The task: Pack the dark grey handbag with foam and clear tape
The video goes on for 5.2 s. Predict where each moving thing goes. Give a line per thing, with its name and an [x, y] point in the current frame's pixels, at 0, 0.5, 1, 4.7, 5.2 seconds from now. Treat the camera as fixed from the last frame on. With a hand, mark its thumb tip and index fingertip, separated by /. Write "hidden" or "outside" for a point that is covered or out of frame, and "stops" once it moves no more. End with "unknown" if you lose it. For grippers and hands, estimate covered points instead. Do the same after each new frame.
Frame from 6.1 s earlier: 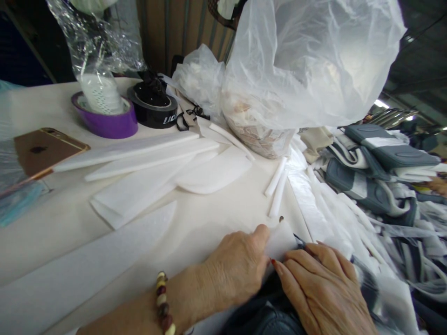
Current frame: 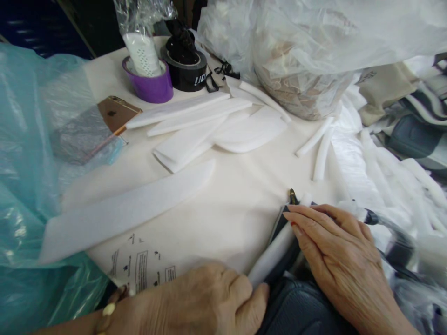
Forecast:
dark grey handbag: [307, 298] [311, 305] [332, 319] hidden outside
left hand: [238, 312]/[255, 319] [257, 301]/[251, 310] [265, 297]/[248, 297] unknown
right hand: [300, 230]/[285, 217] [300, 228]/[282, 218] [298, 226]/[284, 227] unknown

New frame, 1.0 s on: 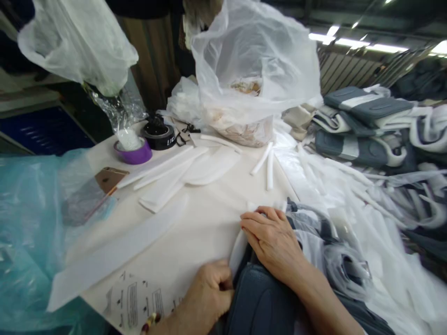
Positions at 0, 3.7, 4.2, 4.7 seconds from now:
dark grey handbag: [276, 288] hidden outside outside

